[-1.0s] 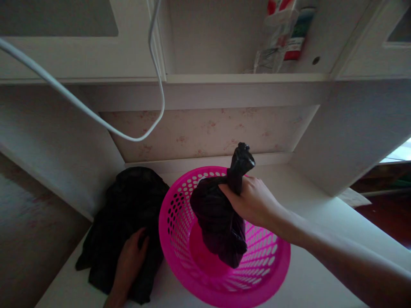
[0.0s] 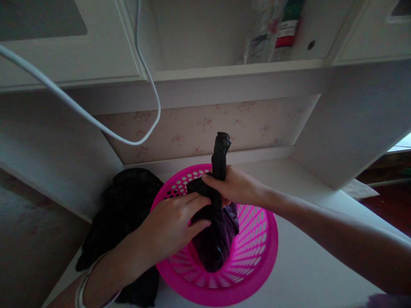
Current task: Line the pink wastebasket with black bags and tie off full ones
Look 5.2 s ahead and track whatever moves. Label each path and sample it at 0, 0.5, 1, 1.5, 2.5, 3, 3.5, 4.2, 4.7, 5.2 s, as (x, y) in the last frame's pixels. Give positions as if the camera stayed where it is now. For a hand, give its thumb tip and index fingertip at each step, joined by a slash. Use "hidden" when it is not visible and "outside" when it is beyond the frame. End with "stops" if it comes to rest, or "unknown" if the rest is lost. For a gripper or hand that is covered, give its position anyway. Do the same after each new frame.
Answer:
black trash bag with bottles inside: (214, 222) (208, 227) (207, 221) (207, 226) hidden hidden (213, 250) (213, 248) (224, 249) (209, 248)
left hand: (207, 221)/(212, 207) (195, 211)/(200, 216) (164, 205)/(171, 213) (171, 208)/(182, 212) unknown
right hand: (200, 177)/(212, 194) (211, 214)/(216, 204) (235, 197)/(233, 197) (236, 194)/(236, 199) unknown

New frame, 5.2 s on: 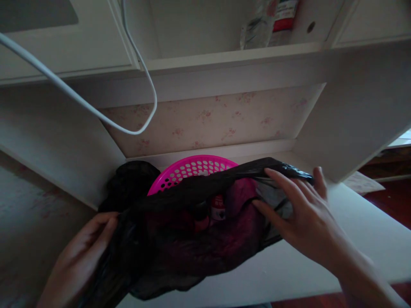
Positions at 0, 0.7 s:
black trash bag with bottles inside: (200, 229) (204, 221)
left hand: (121, 218)/(122, 217) (161, 178)/(158, 175)
right hand: (260, 200)/(265, 172) (245, 162)/(247, 156)

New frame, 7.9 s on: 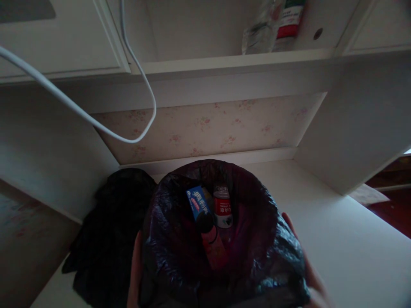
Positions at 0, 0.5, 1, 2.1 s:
black trash bag with bottles inside: (217, 235) (212, 229) (209, 225) (217, 231)
right hand: (285, 270)/(277, 219) (265, 185)/(250, 183) (242, 169)/(236, 153) (279, 183)/(274, 182)

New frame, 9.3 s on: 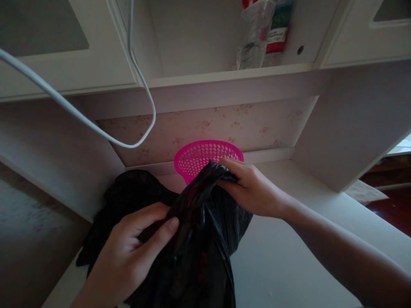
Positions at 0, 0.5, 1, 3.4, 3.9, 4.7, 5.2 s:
black trash bag with bottles inside: (200, 240) (207, 228) (218, 227) (230, 253) (230, 248) (229, 252) (227, 254)
left hand: (178, 218)/(178, 217) (130, 175)/(134, 174) (127, 173)/(131, 174) (208, 197)/(200, 193) (209, 202)/(205, 197) (217, 201)/(211, 200) (227, 223)/(231, 204)
right hand: (215, 177)/(214, 180) (252, 177)/(246, 172) (298, 177)/(305, 173) (251, 194)/(247, 196) (254, 213)/(249, 191) (244, 204)/(237, 200) (238, 207)/(233, 193)

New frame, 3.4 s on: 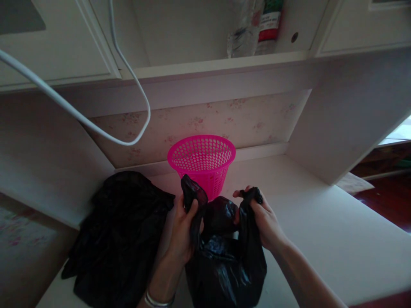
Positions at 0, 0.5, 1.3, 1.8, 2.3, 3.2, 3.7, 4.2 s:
black trash bag with bottles inside: (225, 257) (224, 251) (223, 257) (221, 259) (216, 261) (218, 262) (215, 266) (217, 267)
left hand: (201, 198)/(193, 193) (202, 204)/(198, 198) (210, 202)/(205, 201) (221, 226)/(225, 205) (226, 222)/(228, 218) (222, 228)/(221, 220) (215, 236)/(216, 223) (211, 227)/(225, 225)
right hand: (245, 194)/(241, 195) (248, 213)/(243, 190) (238, 205)/(232, 200) (233, 208)/(227, 193) (229, 224)/(216, 213) (233, 223)/(229, 231) (220, 232)/(218, 211) (223, 219)/(217, 212)

